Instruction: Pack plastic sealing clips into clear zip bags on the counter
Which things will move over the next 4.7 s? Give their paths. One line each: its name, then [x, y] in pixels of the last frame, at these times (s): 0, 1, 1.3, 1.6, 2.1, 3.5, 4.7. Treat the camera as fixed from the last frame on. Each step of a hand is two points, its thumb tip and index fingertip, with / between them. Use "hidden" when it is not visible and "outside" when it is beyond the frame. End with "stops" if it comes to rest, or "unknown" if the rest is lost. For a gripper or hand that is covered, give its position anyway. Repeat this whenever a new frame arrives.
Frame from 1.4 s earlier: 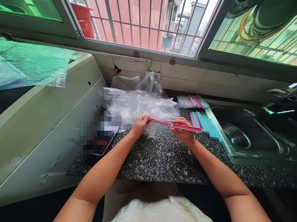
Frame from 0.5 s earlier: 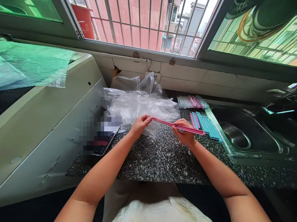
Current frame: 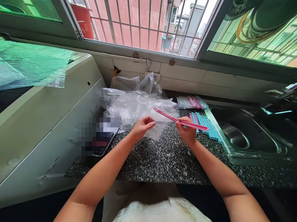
pink sealing clip: [180, 121] [171, 129] [171, 129] [170, 129] [169, 127] [160, 124] [159, 125]
right hand: [176, 122]/[177, 121] [171, 130]/[171, 128] [170, 131]/[170, 129] [169, 131]/[169, 130] [169, 129]/[170, 127] [170, 129]/[169, 128] [165, 130]/[166, 126]

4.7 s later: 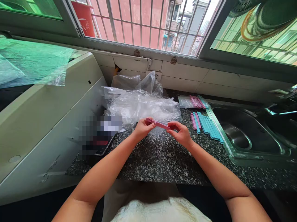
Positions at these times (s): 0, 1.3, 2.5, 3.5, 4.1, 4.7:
small clear zip bag: [157, 130] [159, 131] [160, 131] [158, 132] [157, 136] [156, 138]
left hand: [159, 124]/[153, 126] [160, 127]/[156, 127] [161, 126]/[158, 123] [160, 124]/[157, 125] [163, 128]/[160, 128] [161, 127]/[158, 128]
right hand: [166, 130]/[167, 125] [168, 126]/[169, 128] [169, 124]/[170, 126] [167, 128]/[167, 126] [164, 133]/[164, 133] [164, 133]/[164, 134]

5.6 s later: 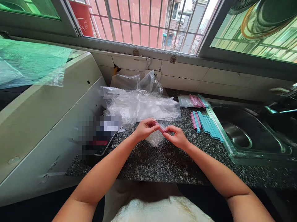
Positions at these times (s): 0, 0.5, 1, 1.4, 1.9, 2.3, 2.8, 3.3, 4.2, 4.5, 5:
pink sealing clip: [161, 128] [161, 128] [161, 128] [161, 127] [166, 122] [167, 121] [167, 121] [171, 117] [161, 126] [162, 126] [162, 122]
small clear zip bag: [155, 138] [155, 137] [156, 137] [157, 136] [163, 130] [164, 129] [164, 130] [167, 127] [161, 134] [161, 135] [161, 130]
left hand: [160, 126]/[157, 129] [160, 126]/[158, 129] [161, 125]/[158, 129] [160, 125]/[157, 128] [161, 129]/[157, 132] [161, 128]/[158, 132] [162, 129]/[156, 133] [162, 130]/[156, 135] [161, 128]/[155, 130] [160, 127]/[156, 129] [158, 121]/[152, 126]
right hand: [163, 133]/[163, 134] [163, 133]/[163, 134] [163, 133]/[164, 134] [164, 132]/[165, 133] [170, 126]/[170, 127] [171, 125]/[171, 126] [172, 125]/[171, 126] [175, 122]/[175, 123] [167, 131]/[167, 131] [168, 130]/[168, 130] [167, 128]/[168, 128]

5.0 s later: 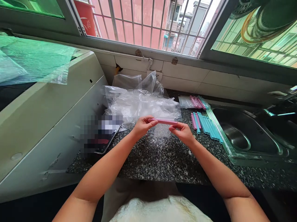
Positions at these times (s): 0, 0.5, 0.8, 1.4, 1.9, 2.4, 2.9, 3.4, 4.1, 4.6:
pink sealing clip: [163, 121] [162, 121] [162, 118] [161, 117] [161, 115] [162, 118] [163, 124] [163, 124] [187, 99] [202, 92]
small clear zip bag: [162, 129] [162, 129] [162, 126] [161, 125] [161, 124] [161, 125] [162, 131] [161, 129] [179, 108] [195, 97]
left hand: [159, 121]/[153, 125] [159, 121]/[152, 125] [156, 118]/[152, 121] [155, 117]/[153, 119] [154, 116]/[152, 117] [156, 118]/[153, 120] [160, 124]/[156, 128] [161, 125]/[157, 127] [177, 108]/[174, 110] [194, 98]/[192, 100]
right hand: [168, 128]/[169, 128] [168, 128]/[169, 130] [167, 130]/[169, 132] [166, 129]/[168, 133] [166, 130]/[167, 133] [168, 129]/[168, 129] [171, 127]/[171, 127] [170, 129]/[170, 129] [187, 109]/[187, 109] [200, 98]/[199, 99]

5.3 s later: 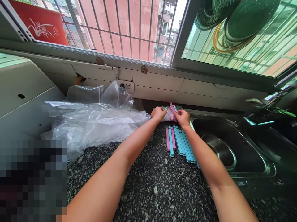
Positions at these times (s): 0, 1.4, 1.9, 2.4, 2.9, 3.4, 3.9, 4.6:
small clear zip bag: [168, 113] [162, 115] stops
large clear plastic bag: [85, 94] [85, 94] [91, 95] [91, 97] [81, 83] [69, 86] [110, 139] [111, 144]
left hand: [167, 111]/[165, 113] [144, 96]/[146, 97] [69, 87]/[73, 87] [73, 97]/[75, 95] [59, 89]/[60, 83] [4, 72]/[28, 78] [63, 135]/[69, 139] [68, 142]/[77, 137]
right hand: [174, 112]/[175, 112] [162, 106]/[162, 107] [100, 90]/[100, 91] [99, 90]/[97, 90] [87, 83]/[83, 83] [80, 99]/[93, 102] [134, 157]/[138, 154] [133, 166]/[135, 169]

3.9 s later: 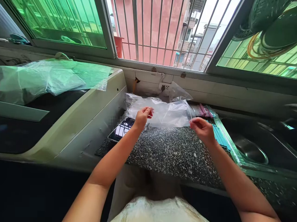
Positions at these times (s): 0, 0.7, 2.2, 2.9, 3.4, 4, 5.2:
large clear plastic bag: [170, 115] [167, 120] [173, 126] [172, 128] [170, 136] [172, 137] [166, 119]
left hand: [151, 108]/[153, 110] [152, 112]/[152, 112] [165, 113]/[161, 113] [167, 125]/[170, 127] [175, 145]/[178, 147] [156, 139]/[159, 140] [151, 104]/[149, 108]
right hand: [190, 123]/[191, 123] [184, 133]/[184, 135] [198, 122]/[195, 124] [187, 126]/[187, 125] [189, 125]/[188, 123] [193, 126]/[192, 130] [189, 127]/[187, 128]

